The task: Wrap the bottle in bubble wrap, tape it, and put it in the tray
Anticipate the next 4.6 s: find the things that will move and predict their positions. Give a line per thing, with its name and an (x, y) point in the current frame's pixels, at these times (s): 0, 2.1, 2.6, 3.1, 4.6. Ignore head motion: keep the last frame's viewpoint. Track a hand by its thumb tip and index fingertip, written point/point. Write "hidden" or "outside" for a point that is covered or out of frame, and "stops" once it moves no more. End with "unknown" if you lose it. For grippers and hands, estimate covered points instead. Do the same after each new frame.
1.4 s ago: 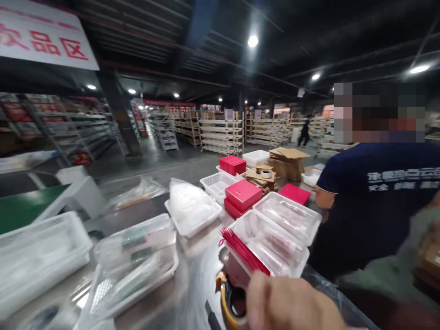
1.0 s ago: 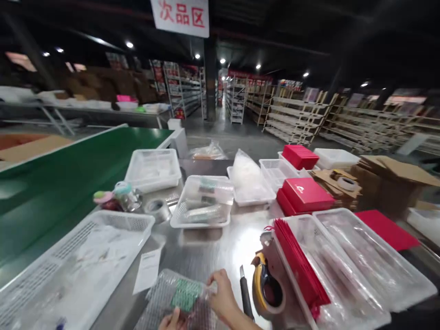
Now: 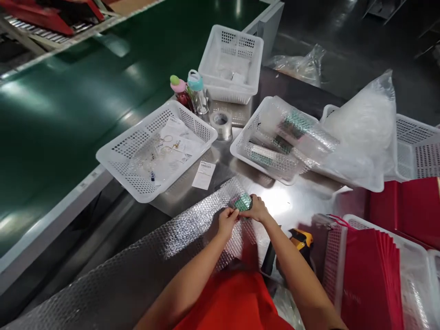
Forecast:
bottle with green label: (242, 204) (210, 229) (243, 213) (229, 219) (246, 208)
bubble wrap sheet: (151, 261) (101, 304) (135, 272) (110, 304) (153, 266)
black utility knife: (268, 259) (268, 259) (268, 259) (268, 259) (283, 244)
right hand: (241, 214)/(249, 198) (211, 236)/(213, 220) (239, 217)/(251, 201) (220, 227)/(229, 212) (281, 254)/(286, 242)

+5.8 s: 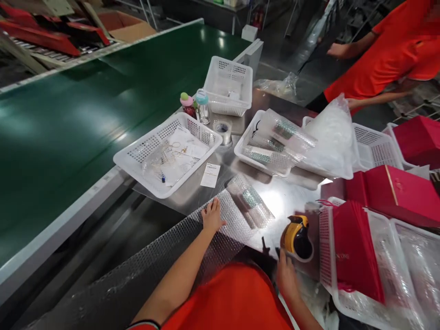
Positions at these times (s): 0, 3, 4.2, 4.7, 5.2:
bottle with green label: (250, 201) (234, 200) (235, 203) (235, 202) (240, 200)
bubble wrap sheet: (182, 252) (228, 198) (225, 202) (225, 200) (234, 198)
left hand: (224, 221)/(220, 200) (234, 203)/(242, 199) (240, 210)/(242, 206) (240, 209)/(242, 205) (243, 204)/(245, 201)
right hand: (285, 266)/(279, 248) (243, 217)/(241, 213) unknown

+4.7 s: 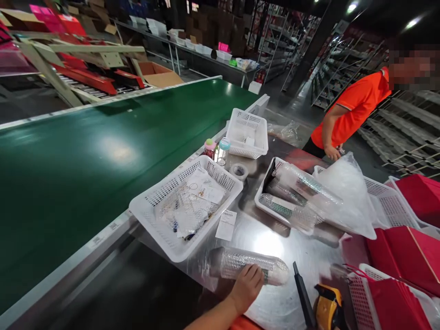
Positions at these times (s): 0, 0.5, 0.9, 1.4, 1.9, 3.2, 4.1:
bottle with green label: (253, 267) (259, 263) (255, 268) (250, 266) (255, 265) (254, 262) (249, 254)
bubble wrap sheet: (242, 265) (253, 263) (250, 267) (245, 265) (252, 264) (252, 262) (247, 254)
yellow tape dispenser: hidden (330, 314) (328, 319) (281, 301) (264, 291) hidden (262, 285)
left hand: (262, 281)/(263, 274) (265, 272)/(266, 267) (252, 280)/(262, 274) (246, 276)/(251, 272) (244, 269)/(251, 254) (259, 278)/(261, 247) (265, 259)/(258, 243)

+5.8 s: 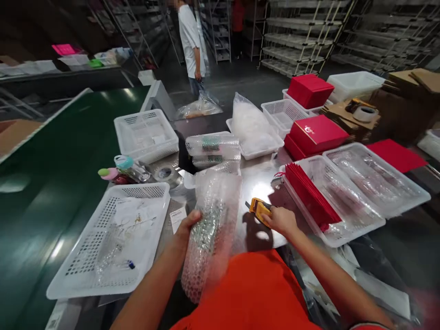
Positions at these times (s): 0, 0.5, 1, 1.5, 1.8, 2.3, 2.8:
bottle with green label: hidden hidden (225, 214) (201, 160) (200, 163) (202, 164) (206, 165)
bubble wrap sheet: hidden hidden (226, 217) (201, 160) (200, 163) (202, 164) (206, 165)
yellow tape dispenser: (262, 212) (281, 204) (277, 208) stops
right hand: (264, 215)/(272, 216) (264, 205)/(268, 197) (223, 214)/(225, 195) (209, 167)/(201, 151) (204, 169)/(198, 155) (202, 171)/(200, 157) (200, 160)/(201, 158)

